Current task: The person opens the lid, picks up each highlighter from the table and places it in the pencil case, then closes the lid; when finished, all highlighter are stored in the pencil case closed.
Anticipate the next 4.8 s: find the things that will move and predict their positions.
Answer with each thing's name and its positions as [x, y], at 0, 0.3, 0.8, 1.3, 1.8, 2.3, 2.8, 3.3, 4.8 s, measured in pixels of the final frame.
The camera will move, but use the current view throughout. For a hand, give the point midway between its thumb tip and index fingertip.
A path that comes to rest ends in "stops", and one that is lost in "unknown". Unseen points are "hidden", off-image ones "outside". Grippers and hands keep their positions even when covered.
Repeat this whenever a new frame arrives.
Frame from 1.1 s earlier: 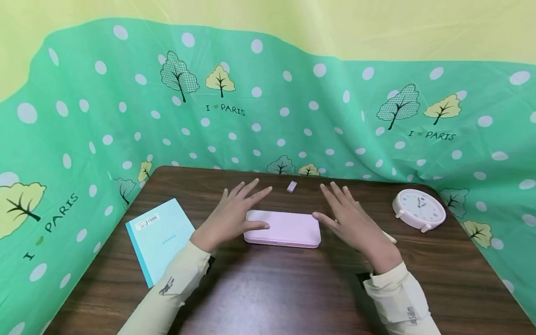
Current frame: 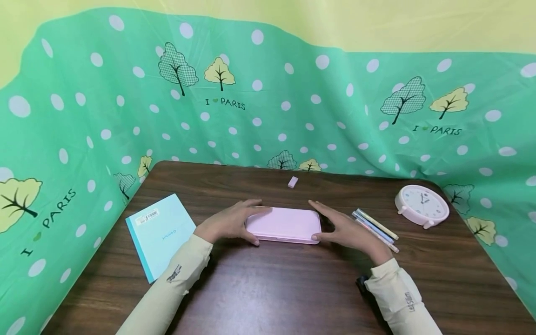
right hand: [319, 219] [316, 223] [315, 230] [316, 229] [315, 229] [315, 228] [317, 227] [319, 220] [329, 202]

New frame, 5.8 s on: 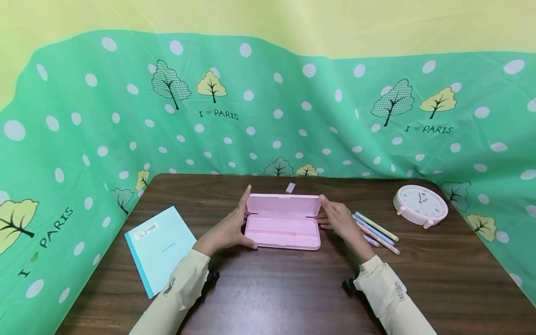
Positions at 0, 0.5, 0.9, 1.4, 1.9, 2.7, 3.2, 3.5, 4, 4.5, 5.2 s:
yellow highlighter: [378, 226] [378, 226] [378, 226] [378, 226] [378, 226] [378, 226] [376, 225] [376, 224] [361, 222] [321, 227] [272, 225]
right hand: [327, 202] [327, 202] [329, 198] [370, 210] [406, 229] [402, 235] [400, 233] [400, 233] [384, 230] [342, 230] [294, 227]

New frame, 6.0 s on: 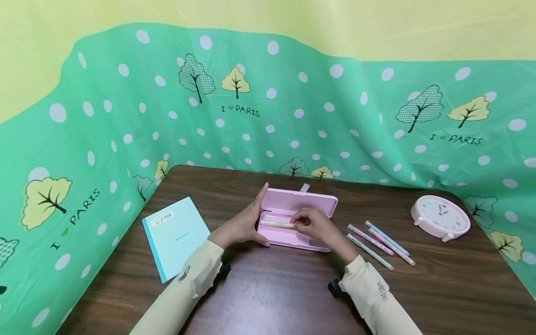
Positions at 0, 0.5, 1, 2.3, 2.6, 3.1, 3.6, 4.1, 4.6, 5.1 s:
blue highlighter: [388, 238] [388, 238] [388, 238] [388, 238] [388, 238] [386, 237] [386, 237] [386, 236] [376, 231] [352, 230]
right hand: [301, 226] [300, 228] [311, 224] [416, 248] [414, 248] [410, 247] [411, 247] [412, 245] [401, 241] [375, 237]

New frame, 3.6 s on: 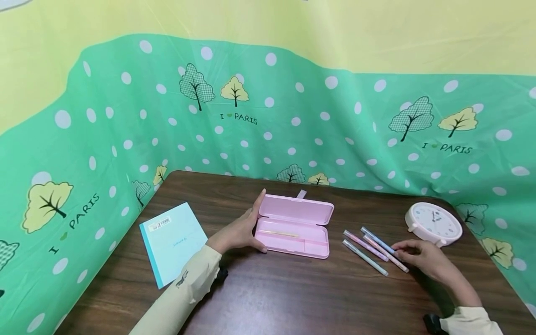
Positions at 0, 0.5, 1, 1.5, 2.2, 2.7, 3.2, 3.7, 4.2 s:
blue highlighter: [381, 242] [380, 241] [371, 236] [348, 235] [310, 231] [295, 230] [284, 227] [280, 228] [280, 230]
right hand: [405, 252] [406, 251] [395, 246] [370, 242] [332, 237] [315, 234] [304, 231] [299, 232] [298, 233]

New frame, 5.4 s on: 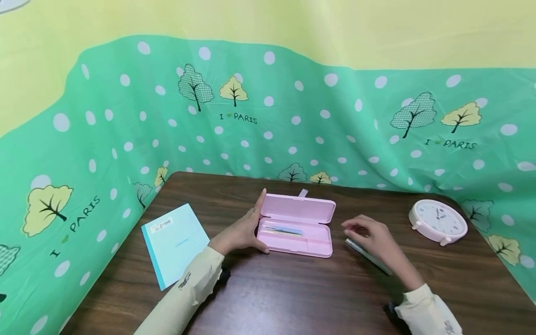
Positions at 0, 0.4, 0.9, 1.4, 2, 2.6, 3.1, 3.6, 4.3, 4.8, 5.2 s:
peach highlighter: [390, 252] [390, 252] [390, 252] [390, 251] [391, 251] [380, 247] [354, 237] [321, 230] [291, 224] [283, 223] [283, 223]
right hand: [353, 231] [404, 244] [427, 262] [420, 266] [421, 265] [412, 259] [383, 244] [349, 235] [321, 232] [311, 230] [309, 229]

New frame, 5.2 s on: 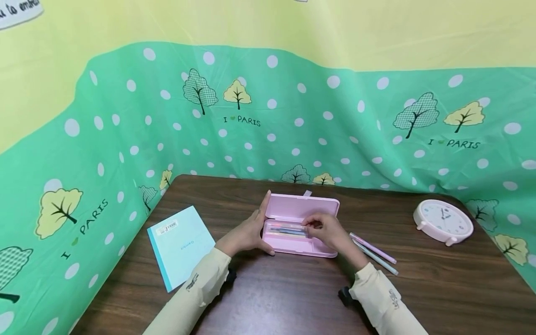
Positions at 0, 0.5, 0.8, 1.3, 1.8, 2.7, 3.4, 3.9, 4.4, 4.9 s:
pinkish-purple highlighter: [374, 248] [374, 248] [374, 248] [374, 248] [374, 248] [374, 248] [374, 249] [374, 248] [378, 243] [363, 240]
right hand: [313, 230] [312, 230] [313, 226] [336, 226] [392, 238] [406, 259] [403, 261] [402, 260] [406, 255] [390, 250]

